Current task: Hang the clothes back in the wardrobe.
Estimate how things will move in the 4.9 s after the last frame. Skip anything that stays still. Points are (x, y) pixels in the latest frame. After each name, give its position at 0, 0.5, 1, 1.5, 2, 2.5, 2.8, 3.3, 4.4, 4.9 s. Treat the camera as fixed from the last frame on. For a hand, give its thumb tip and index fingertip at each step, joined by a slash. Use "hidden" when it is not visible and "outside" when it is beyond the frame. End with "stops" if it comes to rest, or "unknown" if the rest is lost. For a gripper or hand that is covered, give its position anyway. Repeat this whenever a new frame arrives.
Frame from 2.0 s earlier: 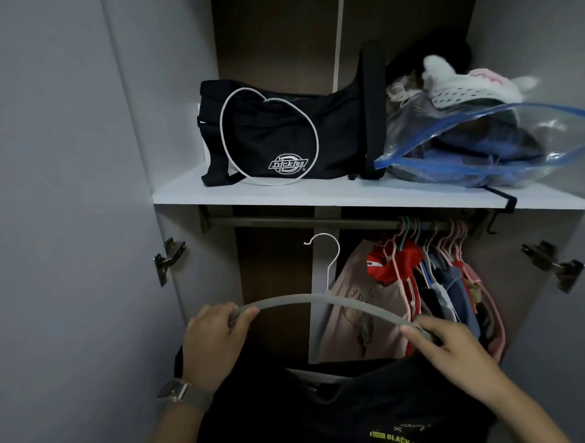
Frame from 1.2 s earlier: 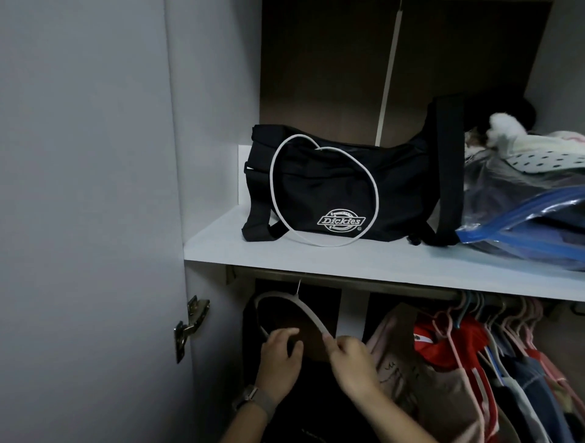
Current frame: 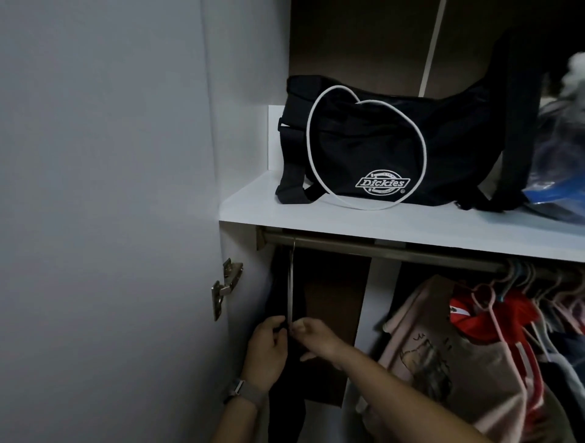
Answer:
black shirt on grey hanger: (289, 370) (311, 352) hidden hidden hidden hidden hidden hidden hidden hidden
left hand: (281, 331)/(284, 317) (409, 362)/(401, 338) outside unknown
right hand: (292, 329)/(289, 333) (454, 394)/(450, 381) outside unknown

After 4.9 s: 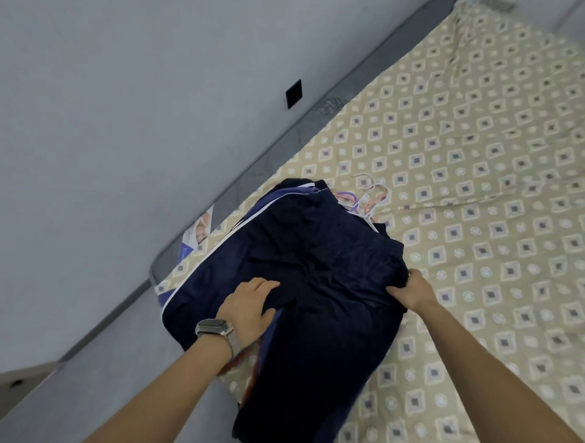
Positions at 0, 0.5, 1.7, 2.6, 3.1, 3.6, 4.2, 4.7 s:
navy track pants on white hanger: (306, 288) (303, 295) (274, 323) outside hidden hidden hidden hidden
left hand: (274, 306)/(279, 278) (259, 322)/(264, 295) (188, 344)/(183, 309) unknown
right hand: (388, 290)/(407, 277) (362, 273)/(392, 264) (301, 300)/(350, 333) unknown

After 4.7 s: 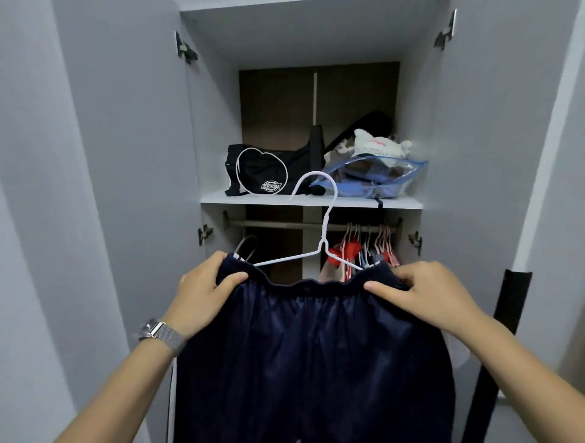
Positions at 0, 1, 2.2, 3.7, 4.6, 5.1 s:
navy track pants on white hanger: (313, 365) (289, 288) (263, 266) hidden hidden hidden
left hand: (244, 271)/(238, 271) (257, 258)/(250, 260) (251, 255)/(253, 254) (347, 289)/(352, 286) outside unknown
right hand: (368, 285)/(404, 300) (313, 253)/(336, 268) (271, 245)/(275, 251) (376, 329)/(389, 329) outside unknown

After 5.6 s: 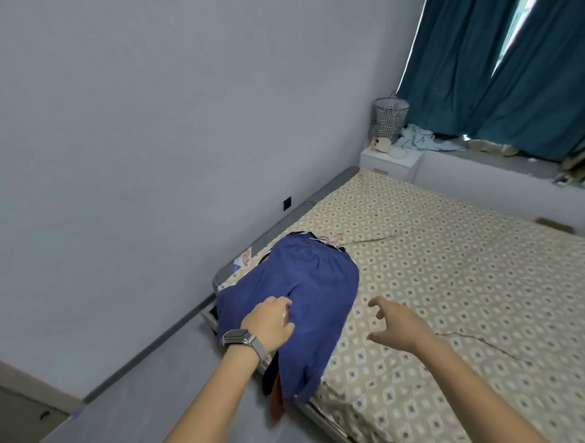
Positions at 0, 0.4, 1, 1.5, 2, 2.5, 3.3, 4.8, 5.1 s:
blue pants on white hanger: (302, 301) (302, 301) (302, 301) (302, 301) (302, 301) (302, 301) (317, 280) (286, 288) (288, 347)
left hand: (292, 317)/(289, 301) (319, 284)/(317, 270) (304, 249)/(303, 240) (295, 241)/(293, 235) (314, 244)/(312, 239) (325, 256)/(322, 252) (311, 244)/(307, 240) (218, 240)/(229, 239) (223, 341)/(237, 329)
right hand: (367, 334)/(368, 302) (393, 307)/(393, 285) (356, 261)/(358, 249) (344, 246)/(345, 245) (342, 257)/(343, 253) (339, 259)/(343, 252) (343, 238)/(352, 246) (328, 218)/(330, 219) (330, 262)/(328, 265)

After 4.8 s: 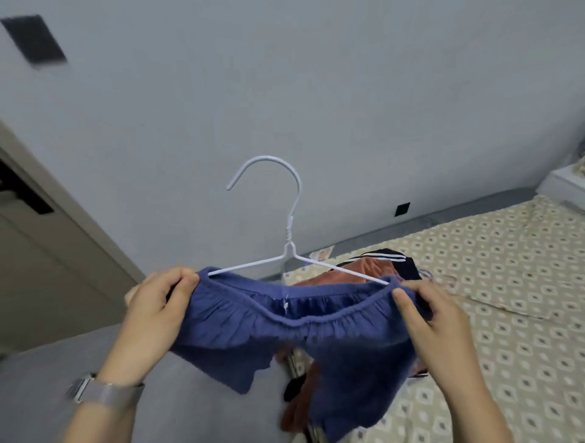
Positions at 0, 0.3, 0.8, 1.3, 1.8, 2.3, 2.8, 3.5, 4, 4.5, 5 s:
blue pants on white hanger: (306, 343) (265, 426) outside hidden hidden hidden hidden hidden hidden hidden hidden
left hand: (193, 274)/(209, 277) outside/(102, 440) unknown
right hand: (390, 294)/(392, 298) (340, 380)/(337, 382) outside unknown

